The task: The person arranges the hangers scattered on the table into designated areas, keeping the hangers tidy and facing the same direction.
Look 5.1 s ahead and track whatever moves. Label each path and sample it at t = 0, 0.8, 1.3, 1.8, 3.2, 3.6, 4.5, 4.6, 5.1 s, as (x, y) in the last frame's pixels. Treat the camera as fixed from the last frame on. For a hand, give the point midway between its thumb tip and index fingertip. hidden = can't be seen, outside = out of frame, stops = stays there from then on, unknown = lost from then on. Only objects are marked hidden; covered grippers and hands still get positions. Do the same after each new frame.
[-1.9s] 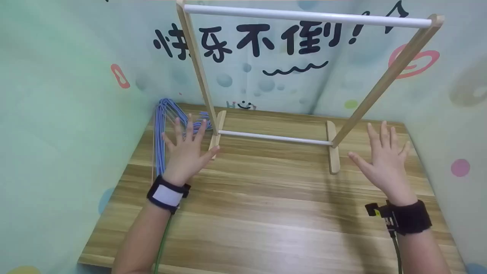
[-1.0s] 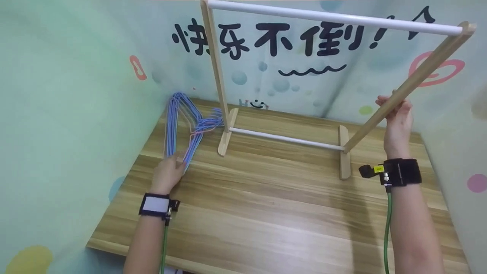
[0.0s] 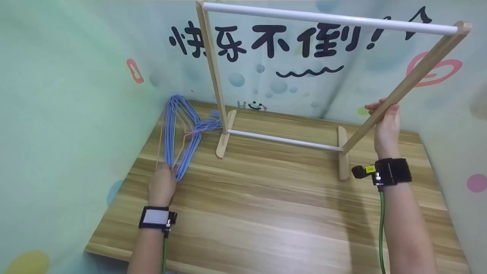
pink wire hanger: (175, 135) (173, 141) (183, 142) (196, 149) (162, 52) (271, 66) (330, 88) (336, 86) (364, 72)
left hand: (171, 164) (164, 172) (166, 175) (173, 180) (154, 135) (208, 139) (266, 122) (272, 117) (305, 98)

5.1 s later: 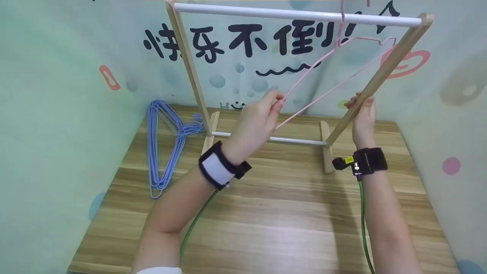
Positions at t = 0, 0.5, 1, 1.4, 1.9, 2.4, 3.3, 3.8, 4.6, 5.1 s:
pink wire hanger: (339, 67) (360, 71) (367, 76) (367, 76) (366, 79) (363, 82) (364, 92) stops
left hand: (284, 96) (313, 93) (326, 103) (329, 113) (331, 117) (323, 129) (216, 133) (166, 148) (161, 149) (155, 140)
right hand: (362, 89) (362, 90) (362, 90) (360, 95) (355, 98) (355, 97) (354, 100) stops

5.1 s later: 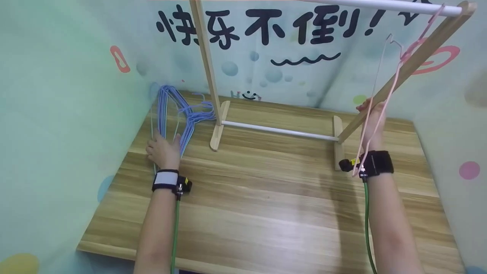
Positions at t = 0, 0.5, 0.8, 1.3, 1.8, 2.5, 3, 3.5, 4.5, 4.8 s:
blue wire hanger: (167, 118) (154, 92) (154, 68) (169, 34) (221, 28) (296, 75) (299, 77) (302, 59) (332, 54) (346, 53)
left hand: (165, 126) (159, 107) (159, 92) (172, 64) (213, 64) (249, 110) (258, 108) (278, 87) (314, 75) (324, 78)

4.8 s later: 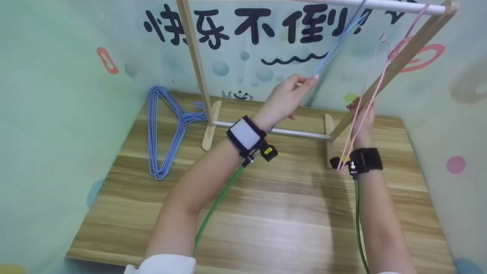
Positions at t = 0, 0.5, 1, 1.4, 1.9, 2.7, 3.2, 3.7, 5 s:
blue wire hanger: (335, 52) (346, 55) (353, 58) (353, 60) (354, 63) (351, 72) (352, 75) (350, 74) (348, 75)
left hand: (314, 77) (324, 78) (330, 81) (329, 83) (330, 85) (331, 86) (328, 85) (324, 84) (170, 123)

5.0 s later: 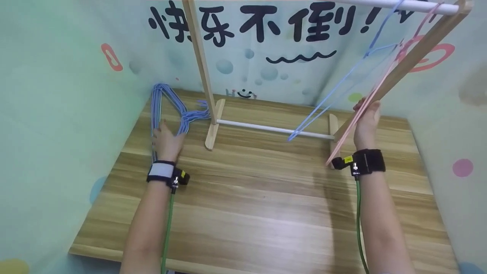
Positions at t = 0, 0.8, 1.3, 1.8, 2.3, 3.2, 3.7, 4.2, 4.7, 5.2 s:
blue wire hanger: hidden (168, 122) (162, 123) (160, 124) (161, 124) (158, 125) (155, 125) (145, 122) (148, 105) (157, 113)
left hand: (173, 121) (159, 133) (150, 138) (151, 140) (158, 141) (157, 145) (152, 145) (141, 136) (130, 131) (119, 128)

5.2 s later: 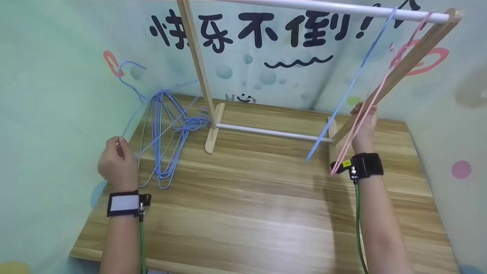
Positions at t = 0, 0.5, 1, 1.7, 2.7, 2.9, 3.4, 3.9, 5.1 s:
blue wire hanger: (157, 118) (138, 141) (156, 137) (212, 85) (304, 55) (317, 60) (334, 65) (337, 73) (333, 73)
left hand: (120, 133) (82, 141) (107, 136) (176, 109) (259, 79) (273, 81) (295, 84) (300, 93) (297, 95)

